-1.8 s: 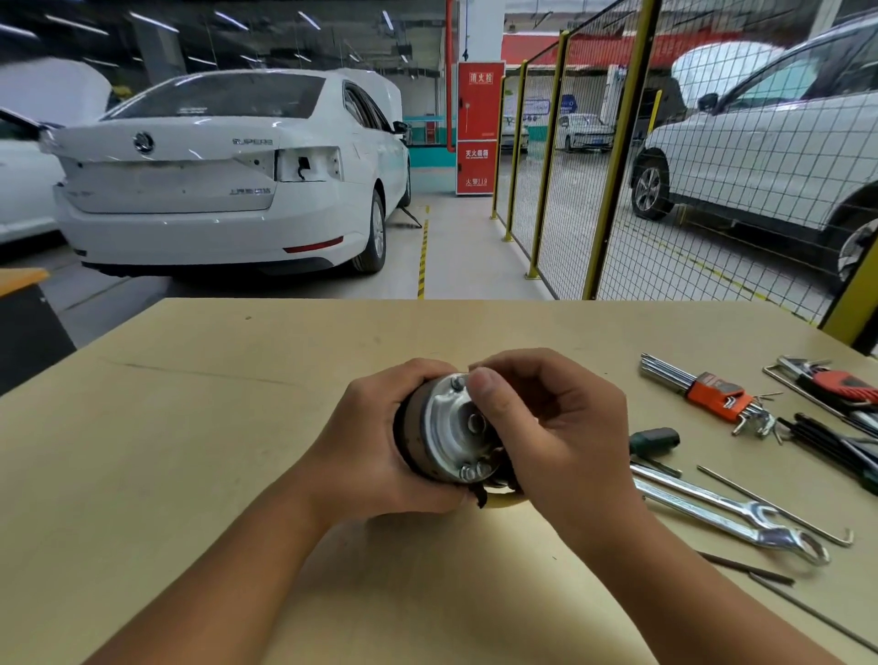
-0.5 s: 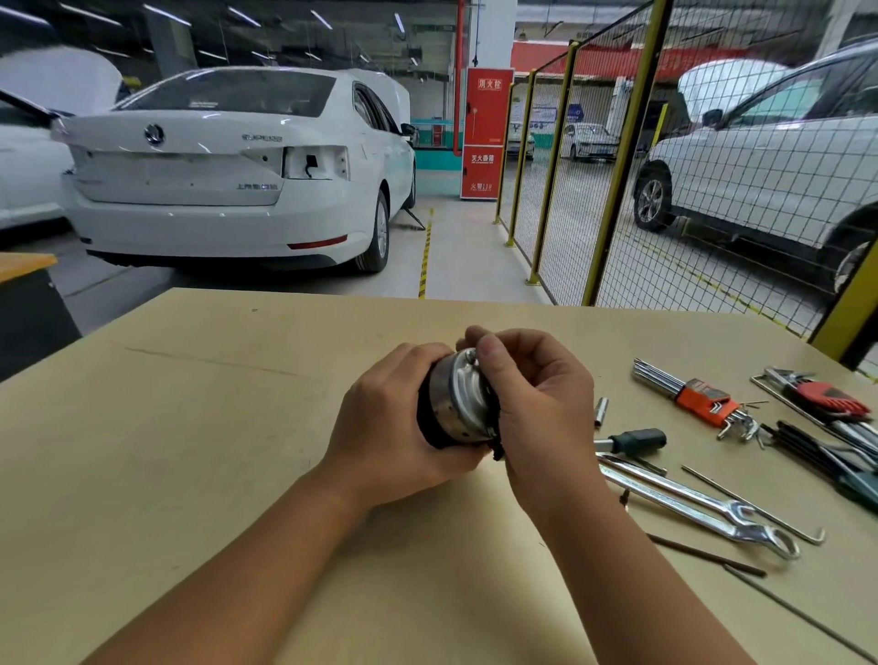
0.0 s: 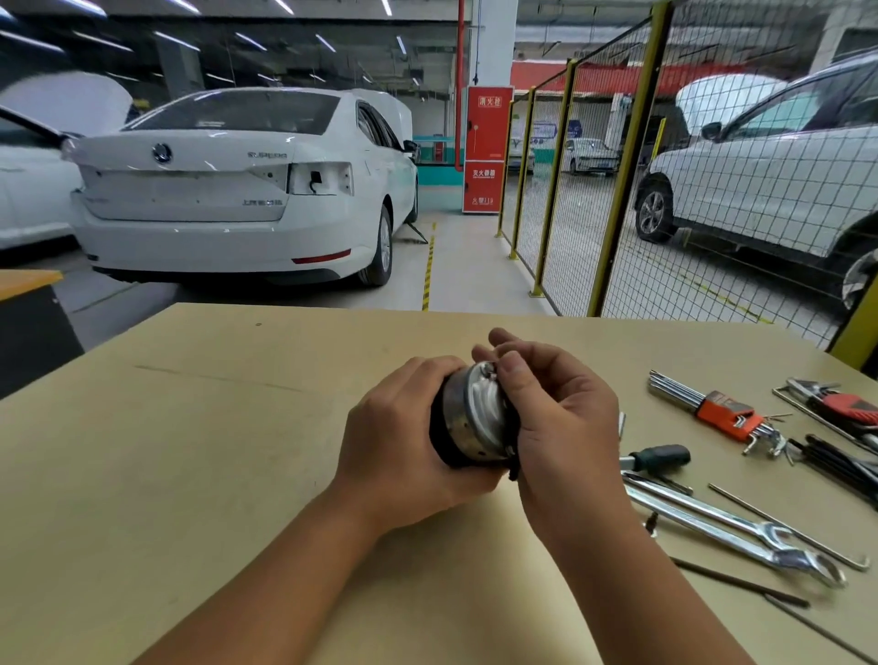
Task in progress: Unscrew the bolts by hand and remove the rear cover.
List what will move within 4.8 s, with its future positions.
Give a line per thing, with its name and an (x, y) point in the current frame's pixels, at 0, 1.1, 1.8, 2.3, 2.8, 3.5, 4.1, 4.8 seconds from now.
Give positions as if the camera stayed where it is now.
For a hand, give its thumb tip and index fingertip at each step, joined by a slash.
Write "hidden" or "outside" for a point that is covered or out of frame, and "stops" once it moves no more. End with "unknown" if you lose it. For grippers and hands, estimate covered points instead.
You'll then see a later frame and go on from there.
starter motor with silver end cover: (473, 415) (477, 392) (470, 391) stops
long silver bolt: (488, 370) (496, 344) stops
left hand: (506, 459)/(472, 364) (501, 433)/(462, 354) stops
right hand: (498, 361)/(493, 354) (557, 306)/(490, 324) (541, 312)/(486, 334) (525, 313)/(480, 322) (516, 326)/(483, 324) (531, 306)/(478, 311) (537, 311)/(483, 320) (535, 317)/(494, 340)

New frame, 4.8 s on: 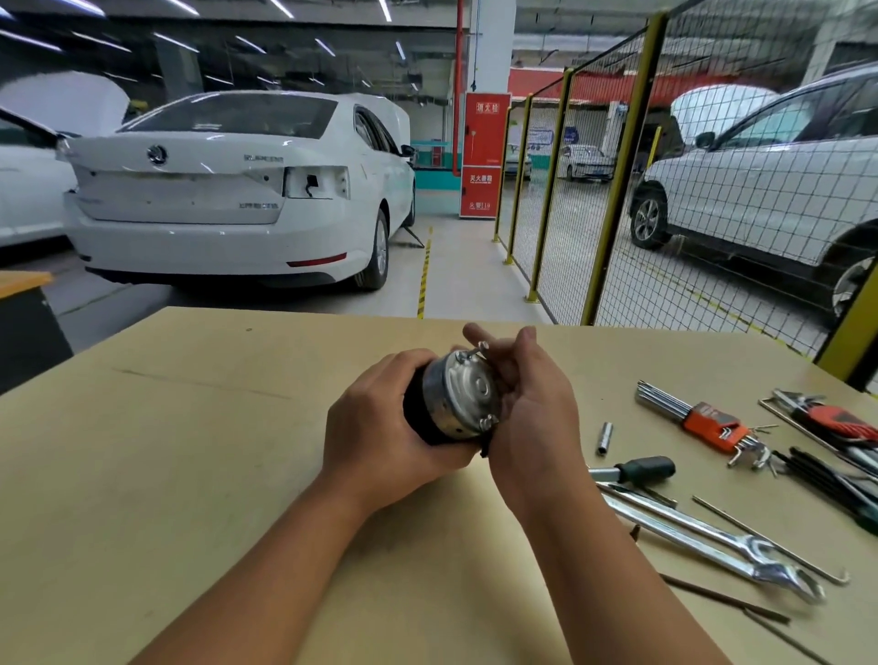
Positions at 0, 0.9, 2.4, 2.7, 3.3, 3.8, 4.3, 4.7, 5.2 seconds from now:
right hand: (520, 329)/(479, 351) (521, 338)/(484, 354) (494, 331)/(474, 338) (489, 329)/(475, 338) (519, 325)/(473, 339) (492, 335)/(478, 338) (489, 339)/(478, 346) (490, 329)/(477, 344) (512, 325)/(475, 337)

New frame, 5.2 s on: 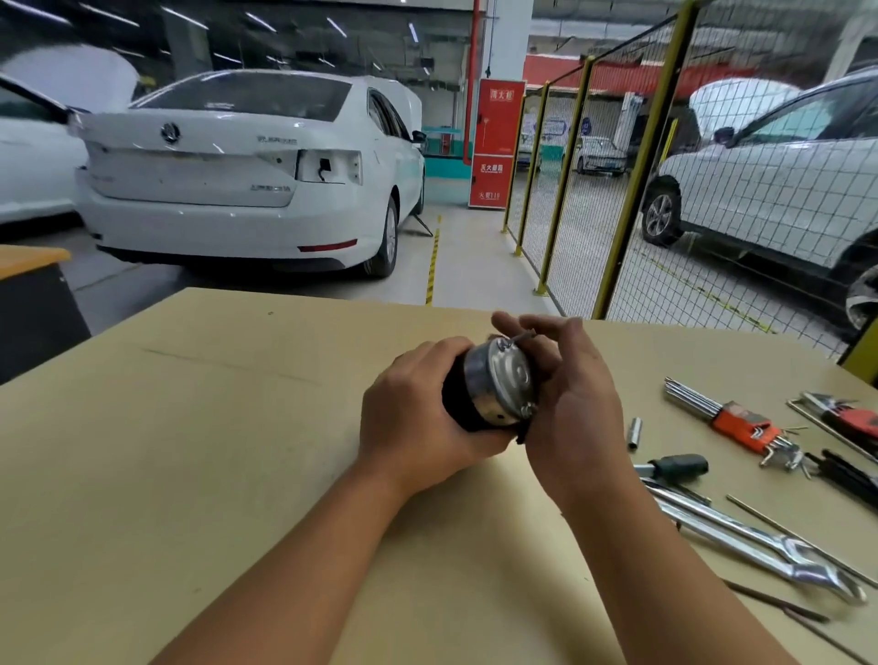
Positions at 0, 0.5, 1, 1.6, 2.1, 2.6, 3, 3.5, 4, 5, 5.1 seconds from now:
starter motor with silver end cover: (488, 387) (487, 387) (484, 386) (485, 385) (486, 385) (487, 385) (483, 358) (472, 352) (478, 353) (474, 370) (475, 370)
long silver bolt: (520, 339) (520, 339) (518, 339) (521, 336) (520, 336) (520, 338) (509, 314) (500, 312) (492, 309) (492, 324) (487, 326)
left hand: (515, 427)/(477, 351) (515, 426)/(479, 349) (515, 428)/(478, 349) (515, 427)/(479, 351) (516, 428)/(481, 352) (515, 426)/(478, 350) (510, 398)/(471, 331) (495, 388)/(462, 328) (501, 385)/(461, 331) (499, 412)/(469, 336) (501, 414)/(470, 337)
right hand: (559, 318)/(522, 328) (553, 314)/(518, 319) (531, 328)/(519, 327) (536, 327)/(520, 331) (545, 322)/(519, 330) (534, 325)/(517, 330) (517, 297)/(499, 306) (502, 291)/(499, 301) (498, 287)/(516, 317) (495, 311)/(521, 333) (487, 315)/(515, 326)

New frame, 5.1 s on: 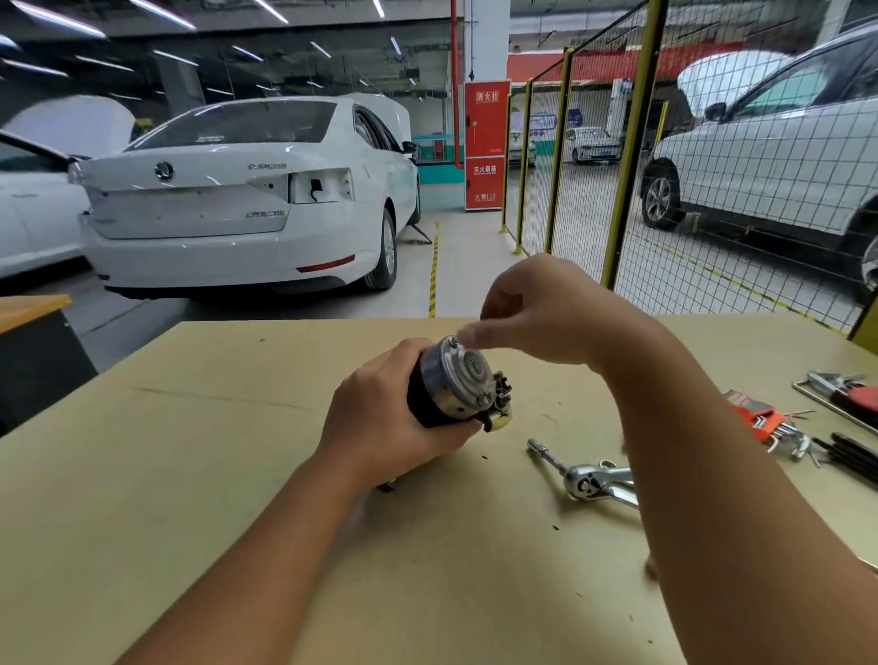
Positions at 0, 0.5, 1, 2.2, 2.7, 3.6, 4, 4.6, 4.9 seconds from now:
right hand: (456, 328)/(488, 336) (471, 337)/(485, 331) (456, 317)/(482, 338) (454, 335)/(467, 316) (477, 339)/(482, 325) (465, 314)/(484, 333) (462, 349)/(464, 313) (483, 341)/(478, 325) (470, 327)/(477, 325)

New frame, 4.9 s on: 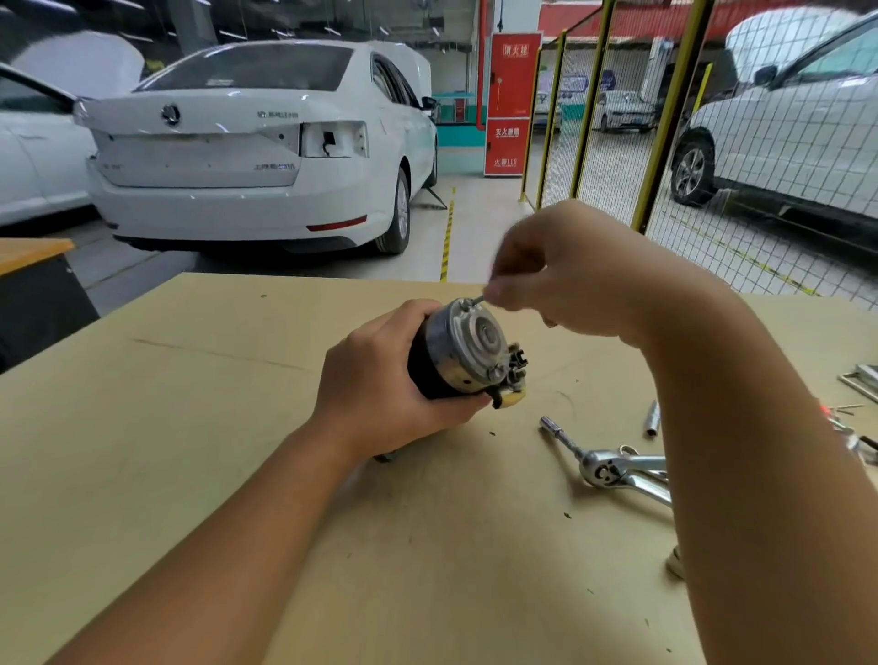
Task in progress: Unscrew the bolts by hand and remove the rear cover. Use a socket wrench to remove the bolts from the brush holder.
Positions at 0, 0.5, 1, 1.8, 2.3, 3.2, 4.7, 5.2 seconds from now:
ratchet socket wrench with dark green handle: (620, 466) (620, 466) (620, 466) (620, 466) (620, 466) (620, 466) (623, 385) (636, 395)
left hand: (489, 395)/(453, 312) (488, 399)/(452, 312) (492, 402)/(456, 313) (489, 394)/(450, 310) (489, 397)/(450, 311) (489, 374)/(440, 307) (485, 358)/(445, 301) (485, 365)/(447, 309)
right hand: (488, 290)/(497, 288) (460, 292)/(485, 297) (478, 274)/(508, 305) (476, 320)/(483, 265) (476, 323)/(485, 288) (499, 378)/(519, 374) (518, 337)/(550, 362) (527, 350)/(545, 366)

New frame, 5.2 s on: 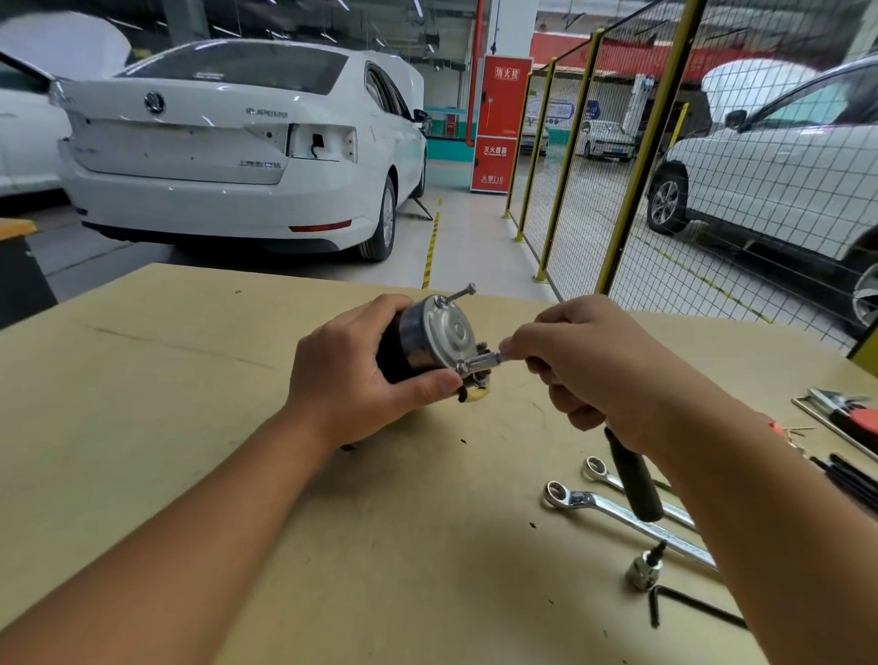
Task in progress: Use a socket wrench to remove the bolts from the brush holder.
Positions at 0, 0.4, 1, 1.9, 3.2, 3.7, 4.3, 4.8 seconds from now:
ratchet socket wrench with dark green handle: (604, 404) (576, 374) (541, 344) (528, 350) (559, 375) (549, 369) (587, 404) (529, 446)
right hand: (501, 356)/(518, 374) (482, 343)/(515, 363) (480, 337)/(521, 369) (471, 344)/(510, 373) (478, 336)/(513, 375) (471, 341)/(515, 373) (507, 417)/(512, 401) (469, 345)/(468, 355)

